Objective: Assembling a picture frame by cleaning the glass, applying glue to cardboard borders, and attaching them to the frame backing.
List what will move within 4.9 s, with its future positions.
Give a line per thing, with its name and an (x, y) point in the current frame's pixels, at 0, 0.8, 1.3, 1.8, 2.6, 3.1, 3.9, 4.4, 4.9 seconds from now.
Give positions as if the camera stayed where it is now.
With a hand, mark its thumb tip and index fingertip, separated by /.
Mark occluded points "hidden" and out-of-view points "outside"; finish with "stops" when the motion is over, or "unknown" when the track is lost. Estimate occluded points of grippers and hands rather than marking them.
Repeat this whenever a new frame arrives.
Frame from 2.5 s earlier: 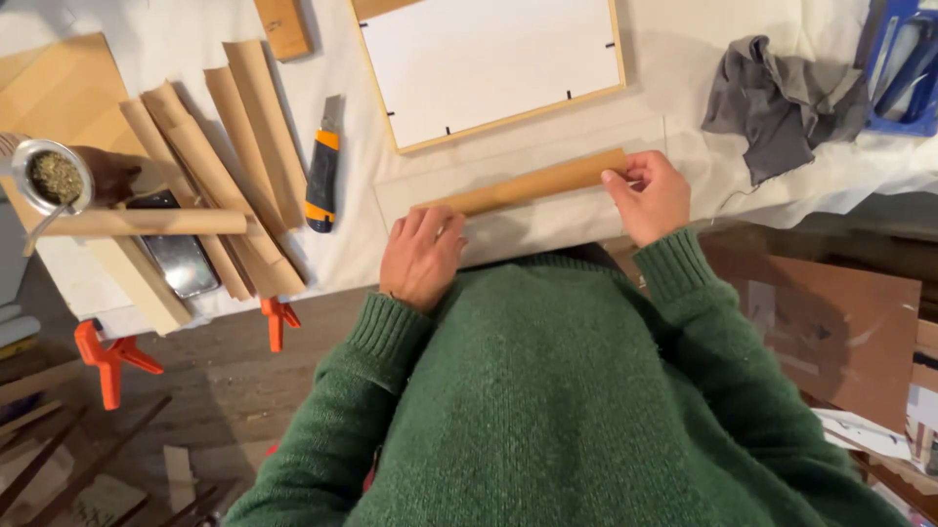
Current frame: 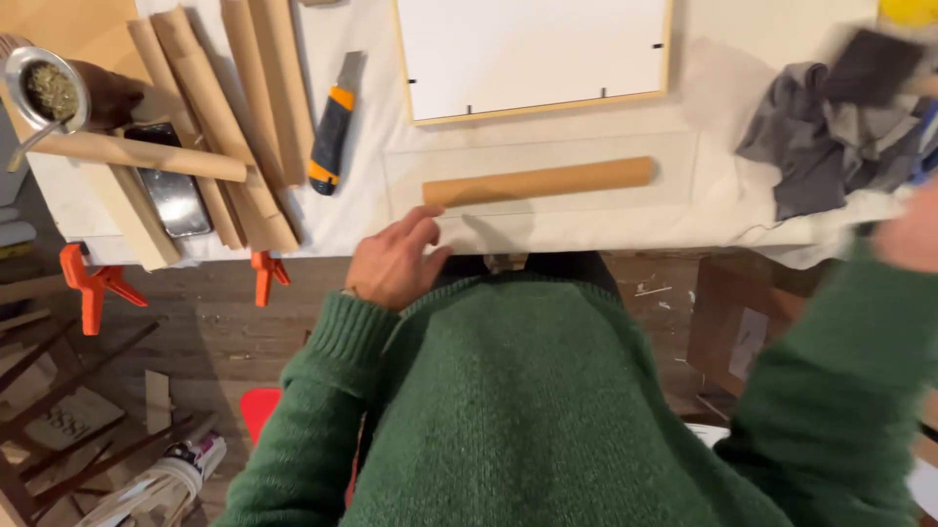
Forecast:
long brown paper tape strip: (538, 181) (538, 179) (522, 183) (530, 180) (522, 169) stops
foam brush with wooden handle: hidden (720, 188) (608, 173) (556, 178) (593, 191) (358, 204) (444, 153) (357, 210) (447, 189)
left hand: (446, 247)/(428, 241) (437, 254)/(429, 232) (436, 252)/(427, 230) (436, 248)/(428, 230) (399, 243)/(392, 229) (355, 267)/(347, 255) (344, 269)/(341, 252) (342, 269)/(333, 263) (347, 269)/(339, 264)

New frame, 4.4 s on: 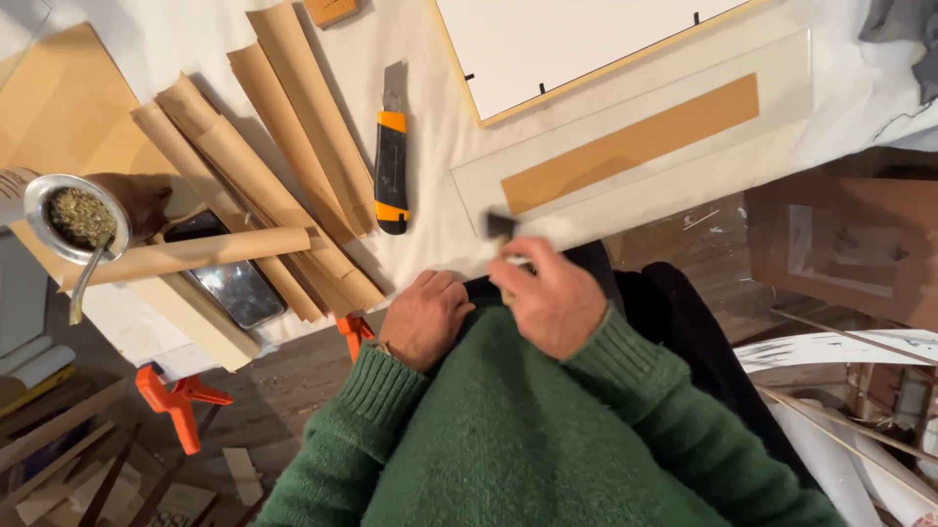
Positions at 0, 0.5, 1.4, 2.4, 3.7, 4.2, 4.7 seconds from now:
long brown paper tape strip: (632, 143) (632, 143) (632, 143) (632, 143) (656, 166) (651, 172) (608, 93)
foam brush with wooden handle: (507, 249) (596, 198) outside outside outside hidden hidden
left hand: (470, 308)/(459, 305) (476, 306)/(466, 304) (485, 296)/(474, 300) (496, 276)/(485, 287) (500, 271)/(491, 279) (527, 261)/(518, 258) (528, 216)/(517, 212)
right hand: (534, 257)/(531, 245) (612, 207)/(608, 203) outside outside (802, 117)/(792, 107) (772, 120)/(754, 121) (709, 10)/outside

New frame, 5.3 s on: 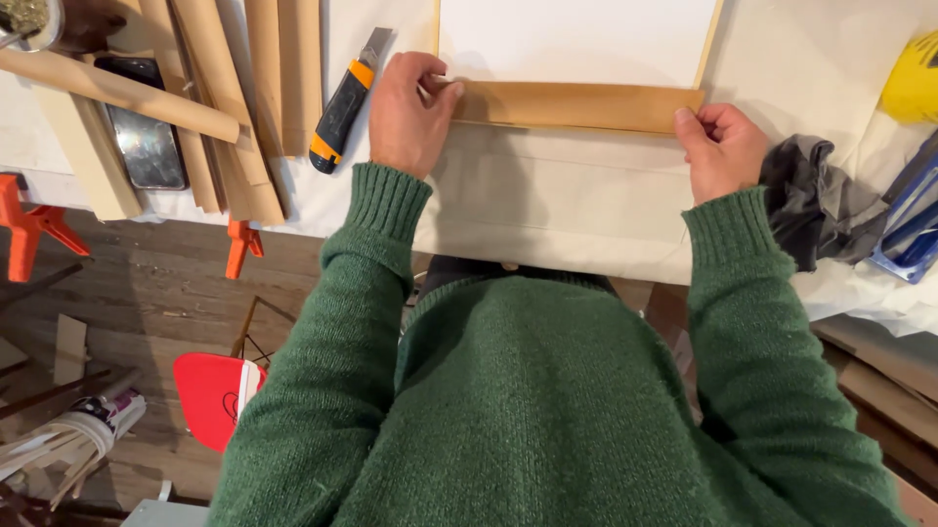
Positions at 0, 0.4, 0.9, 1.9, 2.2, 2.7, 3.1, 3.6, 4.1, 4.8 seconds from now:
left hand: (460, 92)/(443, 84) (499, 176)/(475, 113) (509, 193)/(485, 123) (511, 198)/(488, 129) (510, 198)/(489, 128) (508, 195)/(482, 127) (544, 200)/(512, 128) (515, 188)/(476, 118) (564, 196)/(536, 124) (642, 234)/(636, 156)
right hand: (682, 114)/(687, 123) (686, 116)/(692, 123) (699, 120)/(703, 126) (696, 125)/(705, 129) (696, 123)/(705, 126) (694, 126)/(706, 131) (695, 126)/(707, 129) (694, 126)/(706, 131) (696, 128)/(708, 134) (697, 133)/(710, 137)

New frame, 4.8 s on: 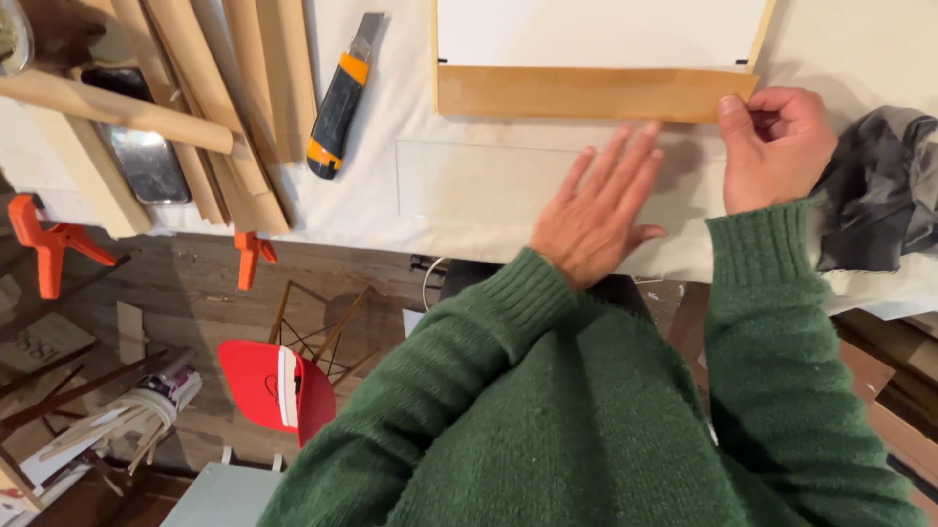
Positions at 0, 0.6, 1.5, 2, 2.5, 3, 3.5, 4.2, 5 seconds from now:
long brown paper tape strip: (595, 94) (597, 91) (596, 91) (586, 89) (571, 87) stops
gray cloth rag: (876, 184) (876, 184) (876, 184) (876, 184) (882, 165) (803, 193) (454, 97) (862, 193) (425, 171)
left hand: (663, 230)/(653, 142) (632, 212)/(628, 133) (653, 213)/(649, 134) (658, 213)/(657, 138) (771, 258)/(794, 195) (685, 248)/(686, 178) (383, 48)/(379, 68) outside/(378, 46) outside/(391, 38)
right hand: (731, 104)/(747, 107) (726, 104)/(745, 111) (724, 101)/(767, 96) (720, 102)/(763, 91) (843, 181)/(921, 145) (835, 201)/(860, 165) (452, 145)/(457, 86) (879, 185)/(918, 149) (423, 122)/(429, 117)

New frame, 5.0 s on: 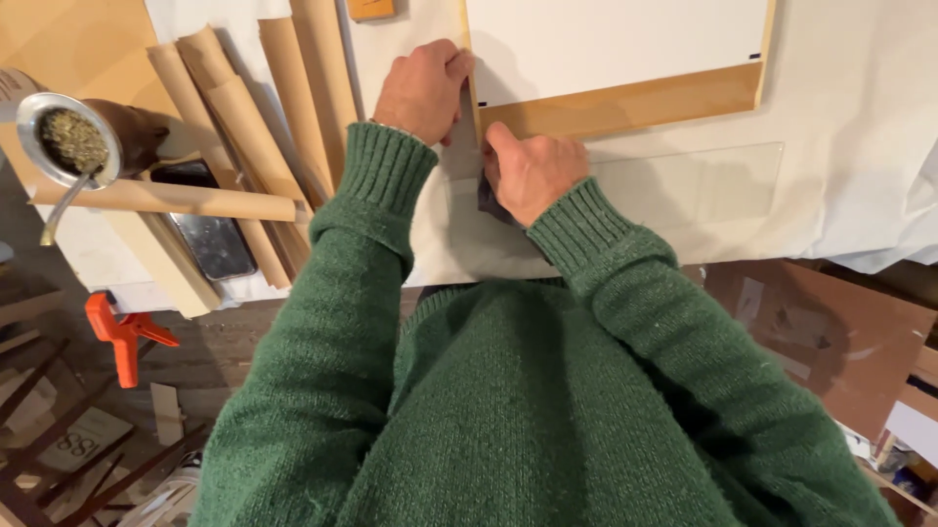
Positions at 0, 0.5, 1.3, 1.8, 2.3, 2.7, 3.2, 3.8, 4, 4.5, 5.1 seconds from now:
gray cloth rag: (495, 198) (694, 187) (590, 187) (561, 196) (804, 155) (710, 84) (526, 125) (569, 154) (611, 163) (593, 164) (906, 132)
left hand: (467, 52)/(459, 87) (470, 57)/(466, 87) (470, 57)/(466, 88) (477, 57)/(471, 90) (478, 61)/(475, 92) (482, 40)/(481, 66) (479, 40)/(469, 74) (464, 42)/(453, 65) (466, 47)/(455, 62) (458, 39)/(451, 53) (436, 42)/(416, 7)
right hand: (497, 155)/(503, 149) (687, 122)/(697, 120) (581, 143)/(591, 142) (545, 148)/(552, 145) (840, 80)/(867, 87) (685, 88)/(703, 82) (556, 121)/(567, 107) (562, 103)/(562, 94) (645, 105)/(648, 90) (625, 114)/(626, 89) (851, 12)/outside

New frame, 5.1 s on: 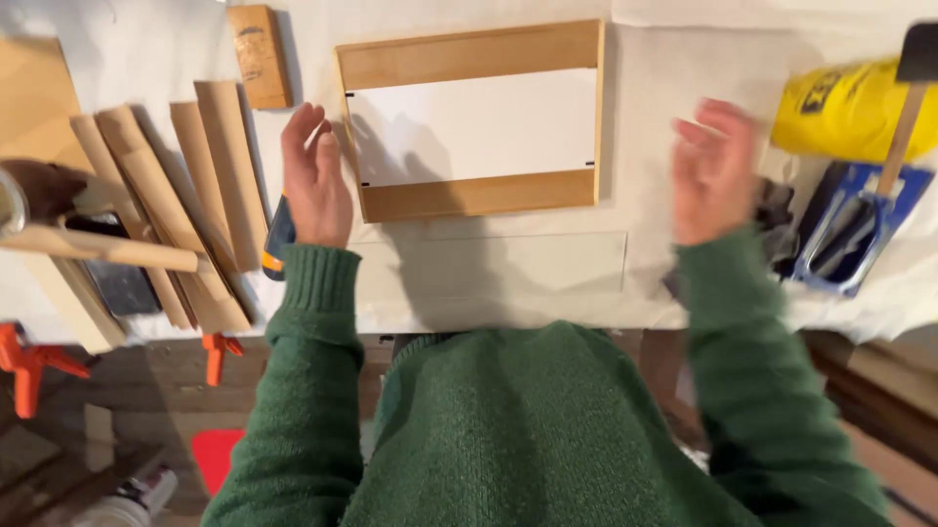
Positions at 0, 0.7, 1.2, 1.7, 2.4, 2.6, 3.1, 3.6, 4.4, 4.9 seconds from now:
wooden picture frame with white backing: (473, 123) (468, 117) (476, 94) (450, 108) stops
short brown paper tape strip: hidden hidden hidden hidden hidden (55, 270) (165, 234) (183, 290) (181, 383) (440, 305)
left hand: (327, 139)/(312, 108) (413, 277)/(413, 277) (449, 258)/(449, 258) (374, 203)/(339, 179) (286, 334)/(292, 311) (252, 356)/(255, 334) (207, 367)/(207, 344) (168, 360)/(167, 338) (241, 401)/(193, 343) (380, 305)/(381, 282)
right hand: (672, 153)/(700, 126) outside (633, 177)/(635, 164) (582, 140)/(594, 95) outside/(186, 513) (159, 444)/(165, 379) (242, 303)/(221, 273) (259, 354)/(237, 305) (266, 370)/(259, 363) (521, 277)/(526, 282)

